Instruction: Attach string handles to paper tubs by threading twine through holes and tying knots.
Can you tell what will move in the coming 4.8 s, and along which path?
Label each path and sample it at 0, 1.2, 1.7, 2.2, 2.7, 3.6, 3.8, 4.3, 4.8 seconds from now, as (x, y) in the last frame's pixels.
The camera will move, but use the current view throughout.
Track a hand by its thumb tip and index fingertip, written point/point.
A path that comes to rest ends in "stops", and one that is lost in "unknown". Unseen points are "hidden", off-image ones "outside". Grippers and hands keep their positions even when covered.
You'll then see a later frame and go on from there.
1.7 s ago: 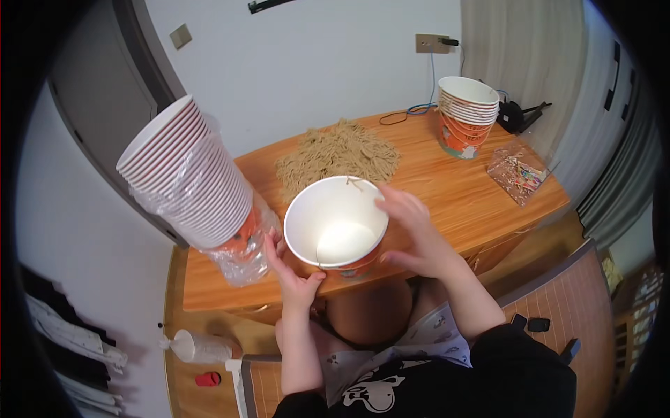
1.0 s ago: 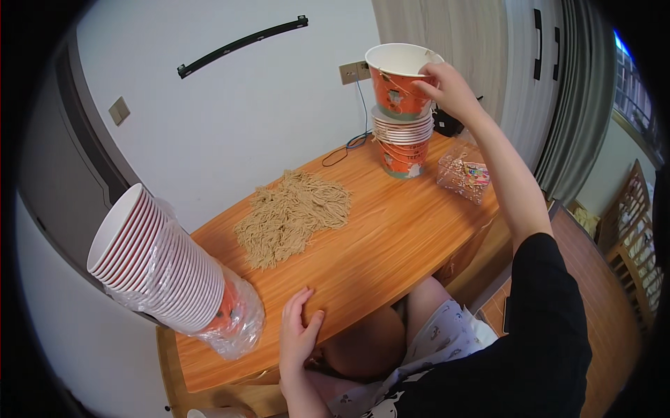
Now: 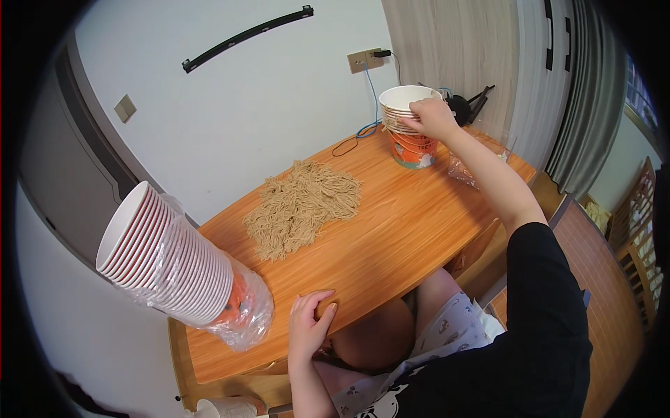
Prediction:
orange paper tub: (130, 229) (126, 218) (121, 212) (240, 184) (327, 273) (290, 260) (290, 263) (280, 266) (282, 266)
left hand: (334, 305)/(330, 295) (338, 298)/(335, 296) (338, 296)/(334, 295) (329, 295)/(267, 286) (332, 297)/(288, 278) (320, 299)/(255, 307) (317, 301)/(257, 310) stops
right hand: (401, 120)/(418, 116) (141, 247)/(144, 226) (122, 233)/(126, 216) (295, 240)/(274, 247) (364, 313)/(350, 318) (330, 185)/(333, 182) (331, 182)/(333, 178) (335, 181)/(339, 180) (335, 178)/(338, 176)

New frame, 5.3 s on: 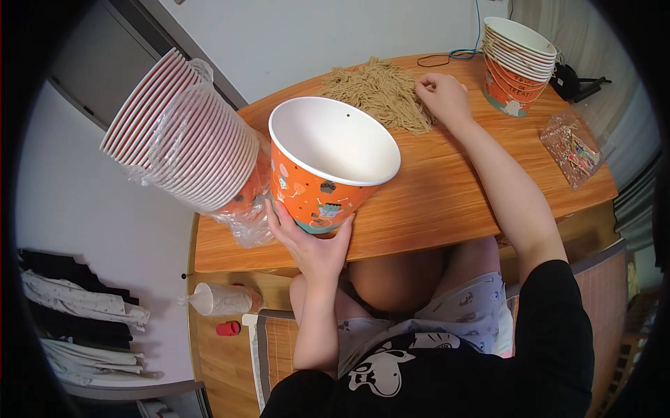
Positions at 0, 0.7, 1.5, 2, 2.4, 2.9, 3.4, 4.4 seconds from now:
orange paper tub: (330, 164) (332, 166) (334, 169) (336, 174) (348, 173) (354, 172) (357, 170) (374, 189)
piece of tan twine: hidden (433, 56) hidden hidden hidden (486, 231) (575, 148) (409, 271)
right hand: (417, 86)/(421, 87) (451, 39)/(455, 40) (372, 220)/(370, 209) (385, 227)/(375, 215) (392, 227)/(391, 218) (494, 162)/(491, 154) (585, 122)/(587, 124) (445, 303)/(431, 286)

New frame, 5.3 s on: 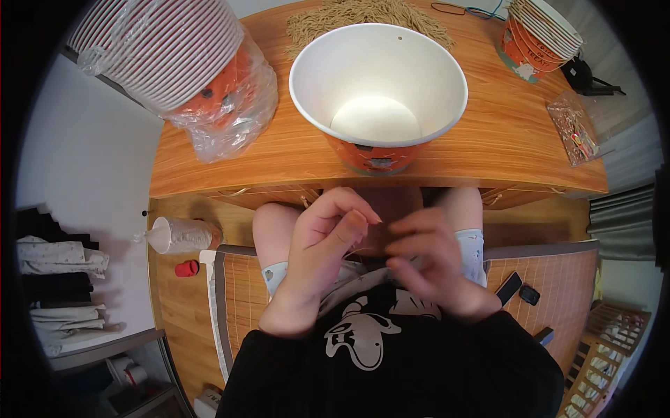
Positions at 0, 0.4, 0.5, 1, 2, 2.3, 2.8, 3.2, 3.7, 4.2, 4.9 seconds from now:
orange paper tub: (378, 98) (378, 98) (378, 98) (378, 98) (378, 98) (378, 98) (378, 98) (385, 97) (393, 93) stops
piece of tan twine: (375, 227) (373, 238) (375, 237) (387, 230) (360, 154) (366, 149) (360, 133) (372, 154) (394, 166) (386, 177) (386, 168)
left hand: (358, 214)/(368, 215) (370, 241)/(382, 237) (369, 239)/(384, 236) (374, 232)/(380, 225) (356, 162)/(349, 175) (361, 155)/(353, 167) (342, 173)/(344, 166) (369, 174)/(383, 163) (388, 171)/(401, 163) (373, 186)/(371, 169) (372, 188)/(373, 172)
right hand: (385, 261)/(390, 248) (384, 244)/(378, 232) (386, 242)/(382, 233) (387, 232)/(392, 220) (413, 115)/(415, 108) (380, 126)/(369, 120) (387, 114)/(378, 107) (392, 193)/(392, 181) (413, 198)/(432, 176) (382, 224)/(398, 207) (394, 193)/(399, 182)

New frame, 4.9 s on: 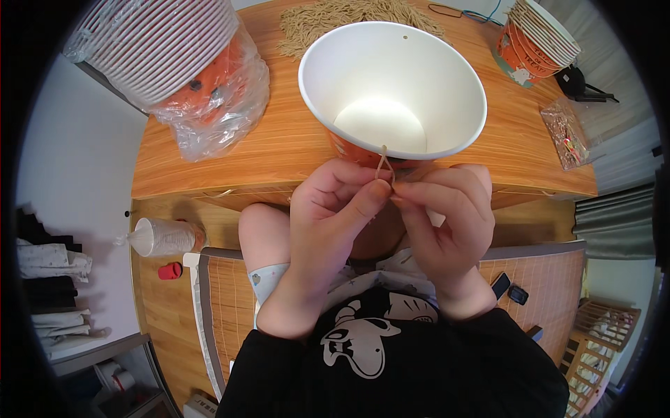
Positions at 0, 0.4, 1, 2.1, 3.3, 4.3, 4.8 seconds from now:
piece of tan twine: (388, 171) (387, 181) (384, 159) (370, 160) (373, 162) (366, 173) (371, 167)
left hand: (374, 192)/(375, 175) (387, 204)/(388, 181) (373, 186)/(365, 179) (362, 187)/(361, 175) (362, 179)/(364, 172) (367, 187)/(359, 177) (361, 182)/(360, 172)
right hand: (395, 198)/(404, 187) (390, 210)/(396, 198) (381, 183)/(378, 169) (386, 197)/(384, 190) (390, 190)/(395, 179) (387, 169)/(398, 149) (381, 184)/(398, 170)

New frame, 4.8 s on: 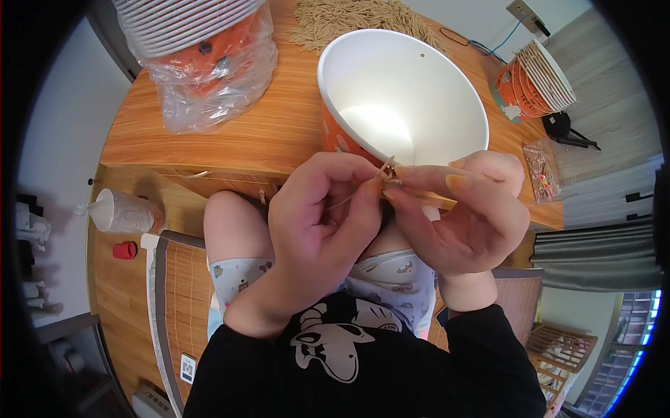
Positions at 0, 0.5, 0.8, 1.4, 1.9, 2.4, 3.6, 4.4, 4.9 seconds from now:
piece of tan twine: (384, 172) (380, 183) (383, 183) (386, 183) (362, 195) (386, 187) (398, 186) (408, 187) (410, 188)
left hand: (372, 186)/(373, 175) (378, 188)/(379, 178) (369, 192)/(373, 185) (369, 188)/(372, 170) (376, 189)/(373, 180) (373, 190)/(374, 180) (383, 190)/(384, 177) (392, 193)/(393, 182) (393, 190)/(391, 181)
right hand: (388, 191)/(413, 180) (386, 187)/(396, 171) (406, 180)/(432, 167) (398, 185)/(402, 176) (399, 184)/(416, 174) (405, 183)/(398, 178) (398, 189)/(416, 178) (411, 183)/(464, 164) (408, 191)/(463, 165)

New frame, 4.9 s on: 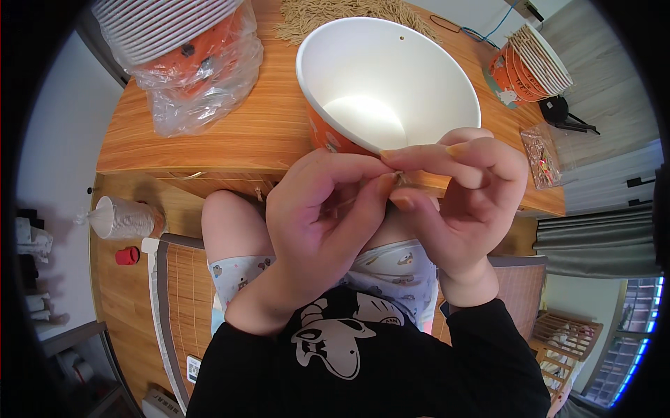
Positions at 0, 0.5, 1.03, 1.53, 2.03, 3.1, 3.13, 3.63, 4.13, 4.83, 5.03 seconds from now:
orange paper tub: (385, 93) (382, 93) (386, 91) (402, 93) (385, 96) (388, 103) (386, 103) (440, 208) (419, 180) (457, 105) (457, 105)
piece of tan twine: (399, 178) (396, 166) (408, 169) (393, 181) (351, 171) hidden hidden (489, 260) (483, 136) (428, 123) (438, 138)
left hand: (382, 181)/(379, 172) (380, 183)/(385, 165) (380, 171)/(398, 149) (372, 158)/(378, 148) (310, 135)/(309, 110) (309, 113)/(308, 115) (305, 112)/(302, 115) (333, 262)/(297, 222) (243, 103)/(252, 77) (366, 180)/(396, 202) (325, 167)/(357, 174)
right hand: (398, 181)/(453, 150) (414, 173)/(465, 164) (408, 175)/(480, 158) (398, 191)/(434, 170) (375, 204)/(401, 182) (389, 241)/(383, 232) (389, 245)/(382, 235) (518, 265)/(513, 266) (529, 203)/(513, 206) (428, 193)/(425, 191) (433, 197)/(430, 189)

